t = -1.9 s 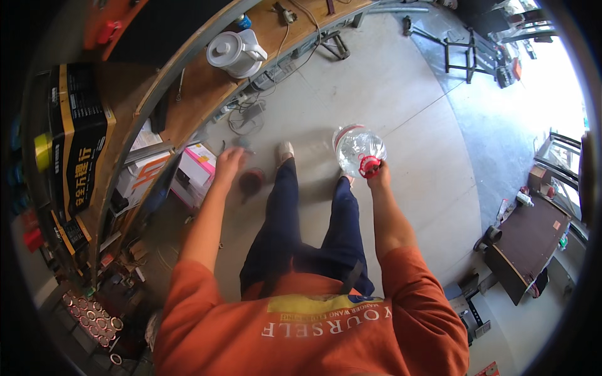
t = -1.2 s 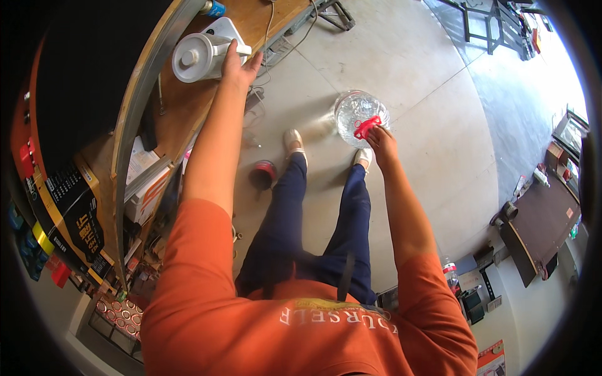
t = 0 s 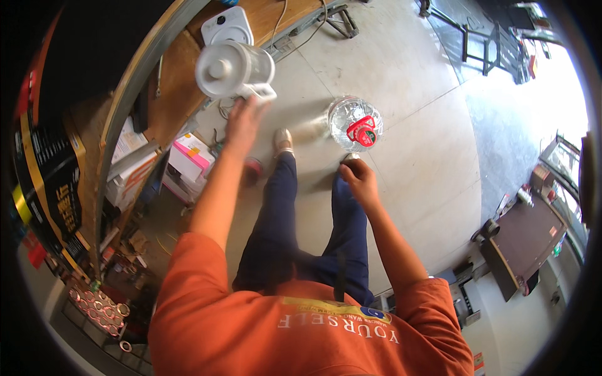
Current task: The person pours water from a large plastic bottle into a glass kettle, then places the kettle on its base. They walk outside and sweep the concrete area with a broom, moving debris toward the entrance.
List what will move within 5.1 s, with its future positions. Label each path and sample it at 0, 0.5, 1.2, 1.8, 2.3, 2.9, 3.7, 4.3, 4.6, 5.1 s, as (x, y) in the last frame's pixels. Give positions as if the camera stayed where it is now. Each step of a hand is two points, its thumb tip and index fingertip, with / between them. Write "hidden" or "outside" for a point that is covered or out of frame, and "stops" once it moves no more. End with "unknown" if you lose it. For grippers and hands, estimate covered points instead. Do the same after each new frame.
red bottle cap: (367, 137) (367, 137) (367, 137) (367, 137) (367, 137) (366, 136) (372, 131) (355, 127) (356, 114) (390, 143)
glass kettle with white handle: (237, 70) (297, 158) (283, 132) (276, 118) stops
round white and steel kettle lid: (220, 70) (292, 157) (287, 107) (306, 101) (307, 111) stops
left hand: (255, 100)/(258, 91) (314, 184)/(313, 183) (302, 146)/(301, 142) (293, 129)/(292, 127) (292, 120)/(293, 120) (291, 131)/(288, 131) (299, 129)/(298, 128) (303, 125)/(304, 124) (308, 123)/(308, 123) (321, 121)/(323, 123)
right hand: (343, 168)/(343, 164) (299, 172)/(294, 151) (297, 95)/(302, 87) (316, 94)/(313, 93) (312, 129)/(315, 127) (360, 131)/(382, 126) (372, 137)/(377, 119) (357, 123)/(363, 111) (359, 107)/(362, 103) (397, 137)/(390, 135)

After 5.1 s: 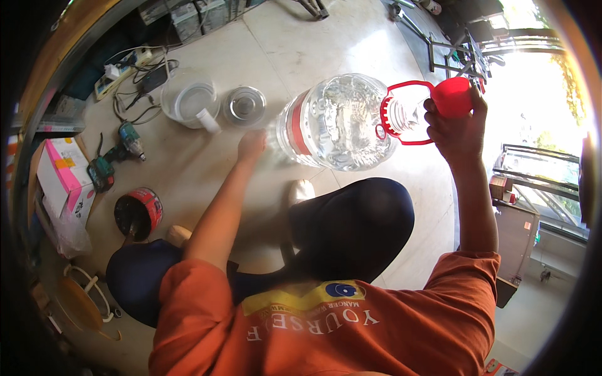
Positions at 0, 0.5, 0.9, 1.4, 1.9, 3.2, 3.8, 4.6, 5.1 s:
large clear plastic water bottle: (339, 123) (362, 119) (339, 134) (198, 189) (154, 176) (204, 216) stops
red bottle cap: (452, 98) (468, 113) (418, 159) (218, 274) (155, 217) (160, 205) (156, 201) (154, 199) (152, 195)
left hand: (263, 129)/(264, 135) (283, 117)/(297, 120) unknown
right hand: (457, 88)/(438, 92) (475, 102)/(458, 101) (433, 191)/(406, 131) (246, 298)/(217, 228) (161, 237)/(160, 181) (168, 216)/(172, 174) (165, 208)/(171, 174) (162, 211)/(170, 173) (160, 204)/(172, 179)

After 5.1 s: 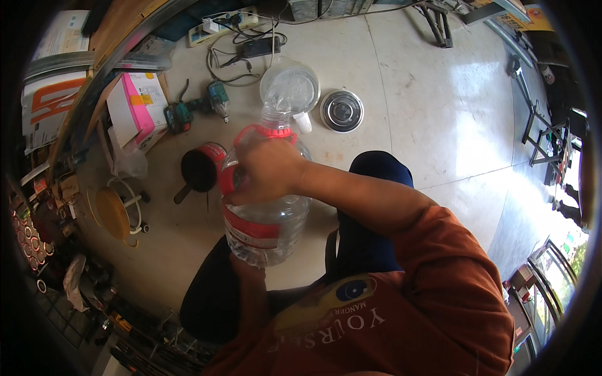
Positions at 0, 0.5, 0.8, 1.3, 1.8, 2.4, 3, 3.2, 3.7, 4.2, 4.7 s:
large clear plastic water bottle: (266, 199) (267, 199) (268, 200) (268, 201) (269, 200) (270, 200) (271, 199) (270, 190) (266, 180) (277, 188) (273, 197)
red bottle cap: (229, 180) (230, 180) (229, 178) (229, 177) (229, 176) (230, 175) (230, 180) (225, 183) (221, 256) (241, 307) (251, 314)
left hand: (238, 244)/(244, 235) (237, 248)/(245, 238) (235, 254)/(243, 245) (235, 254)/(245, 246) (235, 255)/(245, 246) (237, 254)/(247, 244) (244, 250)/(250, 242) (267, 243)/(258, 232) (249, 222)/(254, 210) (240, 214)/(247, 207) (231, 204)/(240, 199)
right hand: (236, 196)/(254, 173) (234, 198)/(254, 164) (236, 197)/(254, 161) (237, 195)/(253, 162) (237, 194)/(253, 160) (236, 194)/(252, 157) (235, 200)/(253, 162) (233, 204)/(248, 163) (236, 274)/(234, 217) (258, 329)/(250, 276) (265, 329)/(246, 291)

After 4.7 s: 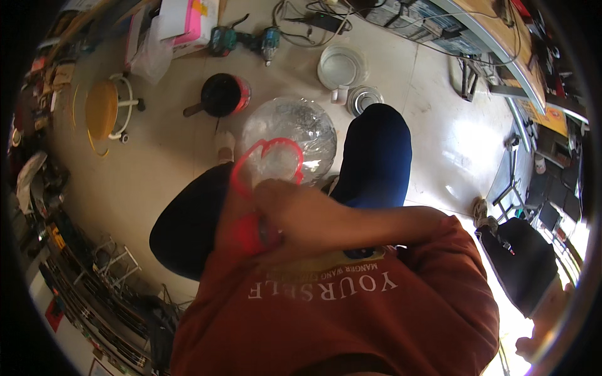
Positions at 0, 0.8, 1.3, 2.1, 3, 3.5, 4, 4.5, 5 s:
red bottle cap: (256, 234) (254, 176) (267, 168) (265, 171) (263, 168) hidden hidden hidden hidden
round white and steel kettle lid: (365, 100) (365, 100) (365, 100) (365, 100) (357, 100) (388, 93) (343, 67) stops
left hand: (234, 139)/(242, 139) (243, 154)/(237, 134) (259, 150)/(250, 122) (272, 195)/(259, 147) (257, 197)/(279, 170) (257, 200)/(283, 173) (279, 195)/(290, 155) (273, 194)/(284, 153) (285, 194)/(285, 155)
right hand: (265, 255)/(261, 207) (269, 178)/(271, 166) (284, 187)/(270, 158) (390, 117)/(378, 121) (364, 101)/(357, 95) (397, 91)/(389, 87) (341, 63)/(349, 62) (339, 62)/(352, 59) (345, 106)/(343, 100)

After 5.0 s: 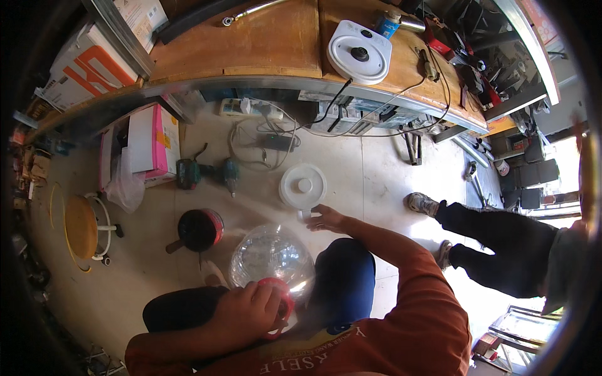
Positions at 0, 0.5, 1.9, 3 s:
glass kettle with white handle: (303, 189) (308, 189) (371, 32) (372, 31)
round white and steel kettle lid: (304, 185) (308, 183) (386, 7) (386, 4)
left hand: (282, 320)/(274, 291) (274, 318)/(291, 302) (319, 305)/(316, 281) (318, 302)/(314, 283)
right hand: (310, 220)/(307, 214) (309, 220)/(313, 218) (385, 48)/(391, 54) (385, 43)/(394, 49)

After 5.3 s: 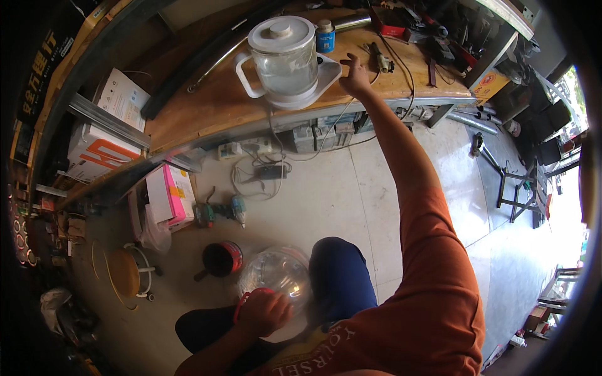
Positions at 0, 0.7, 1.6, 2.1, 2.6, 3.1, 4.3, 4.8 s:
left hand: (288, 306)/(285, 301) (273, 199)/(257, 178) (232, 92)/(227, 92) (234, 90)/(228, 97) (234, 91)/(229, 95) (233, 97)/(227, 99) (175, 229)/(184, 220) (205, 373)/(213, 368)
right hand: (342, 75)/(347, 54) (336, 66)/(336, 55) (339, 64)/(341, 49) (312, 61)/(307, 47) (309, 59)/(308, 46) (340, 66)/(339, 48) (277, 289)/(271, 279) (256, 329)/(255, 303)

